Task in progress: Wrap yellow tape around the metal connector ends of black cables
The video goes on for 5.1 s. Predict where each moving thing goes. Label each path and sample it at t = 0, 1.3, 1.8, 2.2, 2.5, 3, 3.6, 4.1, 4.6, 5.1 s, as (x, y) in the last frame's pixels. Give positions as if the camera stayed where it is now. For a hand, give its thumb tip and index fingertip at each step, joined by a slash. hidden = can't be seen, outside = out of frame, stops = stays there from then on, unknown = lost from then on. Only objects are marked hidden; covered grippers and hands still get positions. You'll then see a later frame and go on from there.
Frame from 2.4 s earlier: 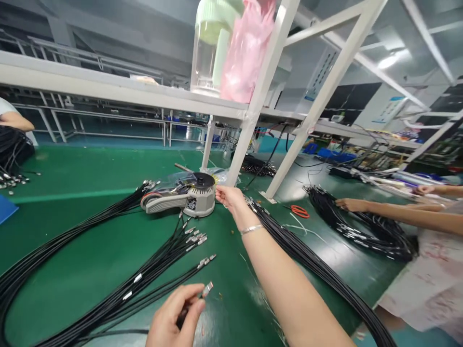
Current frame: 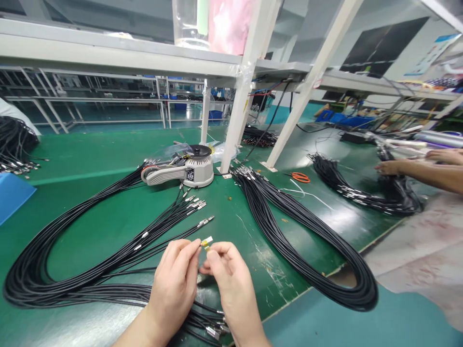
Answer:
black cable with metal connector: (205, 242) (206, 248) (204, 266) (212, 267) (220, 267) (216, 275) (218, 276) (222, 282) (221, 285) (225, 287)
piece of yellow tape: (206, 246) (204, 250) (202, 268) (210, 268) (220, 268) (222, 274) (222, 276) (225, 281) hidden hidden
left hand: (196, 253)/(203, 242) (206, 250)/(202, 264) (202, 270)/(199, 288) (212, 270)/(204, 287) (219, 270)/(222, 274) (194, 263)/(201, 259) (214, 276)/(213, 289) (220, 280)/(219, 295) (222, 283)/(218, 301) (225, 289)/(221, 307)
right hand: (209, 248)/(208, 251) (206, 251)/(204, 258) (203, 266)/(207, 265) (213, 265)/(210, 266) (224, 266)/(225, 272) (227, 269)/(229, 279) (227, 271)/(230, 282) (228, 276)/(233, 287) (227, 280)/(232, 293) (227, 286)/(232, 298)

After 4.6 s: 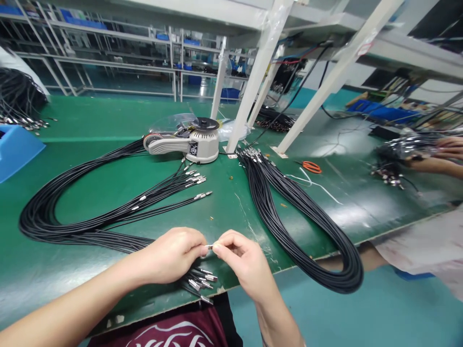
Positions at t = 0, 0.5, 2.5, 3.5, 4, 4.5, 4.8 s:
black cable with metal connector: (208, 194) (208, 194) hidden (213, 213) stops
piece of yellow tape: hidden hidden (221, 120) (214, 222) stops
right hand: (215, 244)/(218, 255) (214, 249)/(217, 260) (229, 114)/(226, 117) (220, 233)/(215, 221) (219, 233)/(214, 221) (220, 231)/(214, 219) (220, 229)/(212, 218)

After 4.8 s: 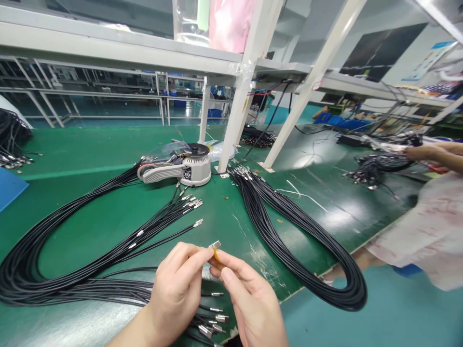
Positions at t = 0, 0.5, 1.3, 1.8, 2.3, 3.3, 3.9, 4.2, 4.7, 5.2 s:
black cable with metal connector: (215, 246) (212, 243) (208, 237) (210, 239) (210, 244) (209, 251) (221, 262) (228, 265) (231, 274) (223, 278)
piece of yellow tape: (216, 254) (213, 252) (211, 245) (212, 245) (208, 248) (207, 254) (218, 264) (221, 267) (225, 273) (229, 278)
left hand: (198, 259)/(218, 250) (198, 256)/(212, 246) (200, 250)/(206, 243) (202, 251)/(207, 251) (205, 249)/(206, 261) (208, 256)/(203, 276) (217, 266)/(211, 282) (224, 270)/(229, 275) (229, 278)/(224, 288) (197, 275)/(204, 264)
right hand: (225, 266)/(215, 251) (223, 265)/(213, 251) (212, 249)/(213, 257) (215, 250)/(215, 262) (214, 252)/(213, 264) (209, 254)/(211, 262) (224, 259)/(221, 260) (230, 264)/(233, 274) (234, 272)/(235, 284) (234, 273)/(237, 286)

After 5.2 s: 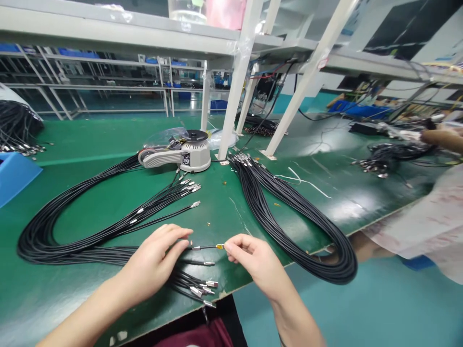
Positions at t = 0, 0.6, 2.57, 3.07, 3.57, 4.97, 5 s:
black cable with metal connector: (214, 247) (219, 260) hidden hidden hidden hidden hidden
black cable with metal connector: (195, 205) (195, 205) hidden (188, 213) (188, 223) (185, 221) (185, 221)
piece of yellow tape: (220, 247) (221, 260) hidden hidden hidden hidden hidden
piece of yellow tape: hidden hidden hidden (204, 222) (200, 207) (187, 229) (187, 229)
left hand: (190, 242)/(197, 235) (216, 257)/(211, 274) unknown
right hand: (225, 243)/(227, 254) (228, 257)/(227, 268) unknown

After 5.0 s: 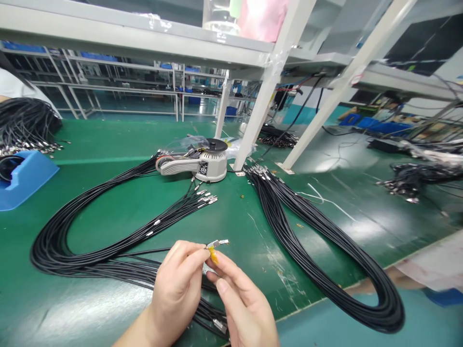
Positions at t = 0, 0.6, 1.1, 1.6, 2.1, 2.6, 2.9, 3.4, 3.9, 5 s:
black cable with metal connector: (212, 245) (211, 245) (211, 244) (211, 244) (211, 243) (214, 246) (213, 251) (212, 249) (209, 262) (228, 287)
piece of yellow tape: (213, 254) (212, 254) (212, 254) (212, 255) (213, 249) (214, 250) (211, 253) (210, 251) (207, 265) (228, 287)
left hand: (201, 255)/(218, 255) (199, 257)/(216, 254) (199, 256)/(215, 254) (198, 256)/(217, 247) (201, 252)/(210, 242) (203, 255)/(211, 246) (206, 252)/(210, 264) (213, 250)/(203, 268) (206, 269)/(200, 285) (226, 286)/(232, 297)
right hand: (218, 275)/(214, 255) (217, 272)/(213, 253) (216, 272)/(210, 254) (216, 270)/(211, 252) (223, 275)/(215, 252) (212, 253)/(211, 261) (214, 258)/(212, 264) (214, 254)/(211, 263) (207, 263)/(211, 265) (230, 284)/(228, 292)

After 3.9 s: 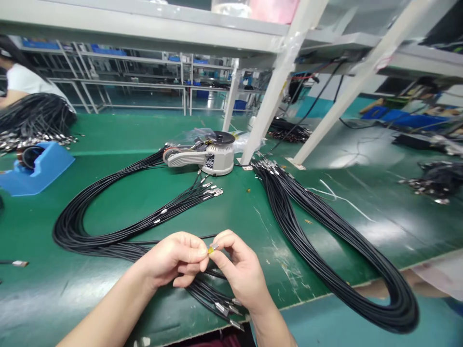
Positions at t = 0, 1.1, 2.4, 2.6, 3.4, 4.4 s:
black cable with metal connector: (212, 249) (230, 272) (219, 263) (217, 269) (225, 286) (227, 291)
piece of yellow tape: (211, 252) (230, 272) (227, 264) (226, 269) (225, 287) (229, 292)
left hand: (209, 254)/(203, 269) (228, 272)/(234, 283) (174, 256)/(184, 238) (192, 269)/(200, 257) (220, 284)/(217, 292) (224, 288)/(222, 298)
right hand: (211, 250)/(214, 252) (232, 270)/(231, 277) (233, 264)/(232, 264) (234, 271)/(232, 271) (233, 287)/(233, 296) (232, 291)/(231, 297)

